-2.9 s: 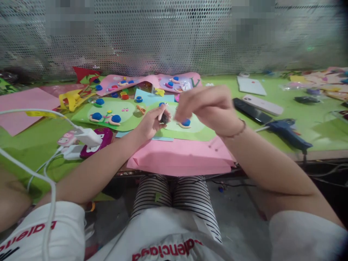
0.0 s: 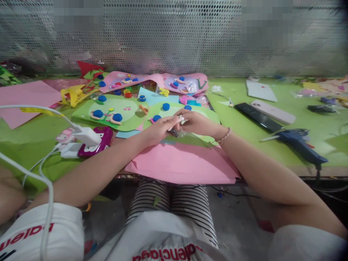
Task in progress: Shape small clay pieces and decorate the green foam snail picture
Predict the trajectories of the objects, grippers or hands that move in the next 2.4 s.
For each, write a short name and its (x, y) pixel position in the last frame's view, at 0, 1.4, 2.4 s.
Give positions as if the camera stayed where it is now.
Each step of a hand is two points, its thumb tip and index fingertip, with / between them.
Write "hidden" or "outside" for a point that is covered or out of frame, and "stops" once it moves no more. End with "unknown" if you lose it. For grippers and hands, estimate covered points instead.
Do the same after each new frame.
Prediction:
small clear plastic packet of black clay: (177, 128) (170, 118) (172, 120)
left hand: (179, 116)/(177, 129) (172, 107)/(170, 119) (175, 109)/(172, 123)
right hand: (178, 128)/(177, 131) (181, 114)/(175, 111) (178, 118)/(175, 118)

